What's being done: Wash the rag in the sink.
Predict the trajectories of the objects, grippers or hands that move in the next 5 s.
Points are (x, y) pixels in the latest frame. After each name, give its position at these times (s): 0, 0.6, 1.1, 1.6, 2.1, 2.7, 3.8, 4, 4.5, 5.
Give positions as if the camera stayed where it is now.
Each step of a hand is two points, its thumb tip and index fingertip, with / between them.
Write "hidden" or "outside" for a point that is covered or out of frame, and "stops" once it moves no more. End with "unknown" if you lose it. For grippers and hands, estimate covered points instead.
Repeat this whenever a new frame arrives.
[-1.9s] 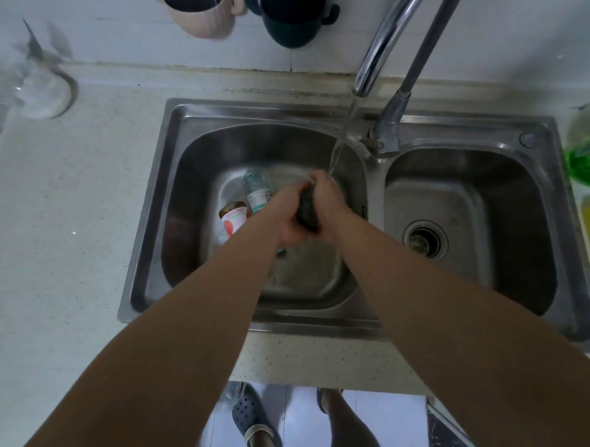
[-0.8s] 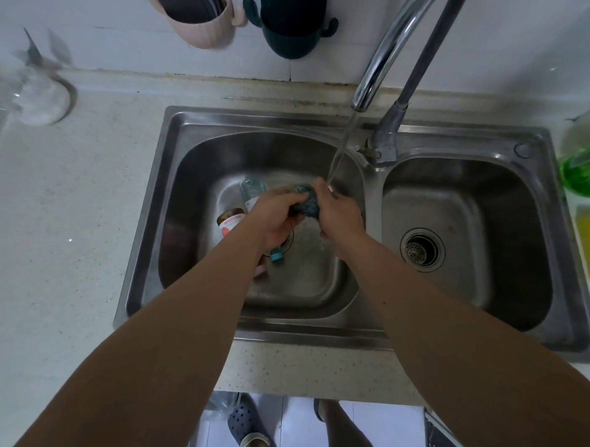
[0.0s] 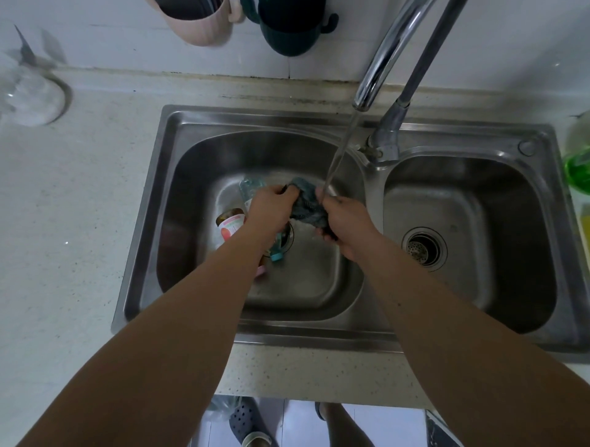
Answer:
blue-grey rag: (308, 206) (309, 208) (294, 203) (306, 203) (304, 211) (316, 195) (321, 205) (313, 209) (324, 220) (294, 240)
left hand: (294, 187)/(295, 203) (298, 179)/(305, 196) (285, 177)/(307, 191) (277, 179)/(298, 193) (306, 186)/(315, 195) (322, 175)/(328, 188) (321, 199)/(333, 202) (313, 202)/(309, 204) (321, 207)/(324, 194) (279, 179)/(296, 189)
right hand: (314, 190)/(312, 205) (311, 186)/(298, 193) (294, 209)/(280, 198) (288, 192)/(297, 217) (298, 183)/(296, 188) (359, 143)/(343, 156) (354, 131)/(347, 135) (351, 146)/(339, 156) (320, 193)/(297, 196) (290, 184)/(274, 206)

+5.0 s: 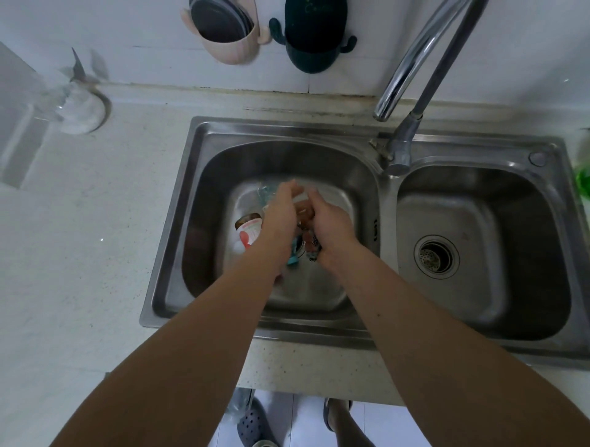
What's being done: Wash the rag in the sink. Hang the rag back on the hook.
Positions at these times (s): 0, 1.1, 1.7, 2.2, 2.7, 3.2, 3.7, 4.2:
blue-grey rag: (311, 241) (328, 267) (285, 210) (265, 200) (257, 191) (259, 111) outside hidden
left hand: (299, 183)/(313, 194) (284, 230)/(281, 234) (280, 173)/(277, 191) (267, 171)/(254, 142) (254, 148)/(233, 118) outside unknown
right hand: (308, 189)/(293, 209) (313, 244)/(314, 253) (307, 181)/(315, 187) (290, 156)/(310, 179) (286, 112)/(256, 58) outside unknown

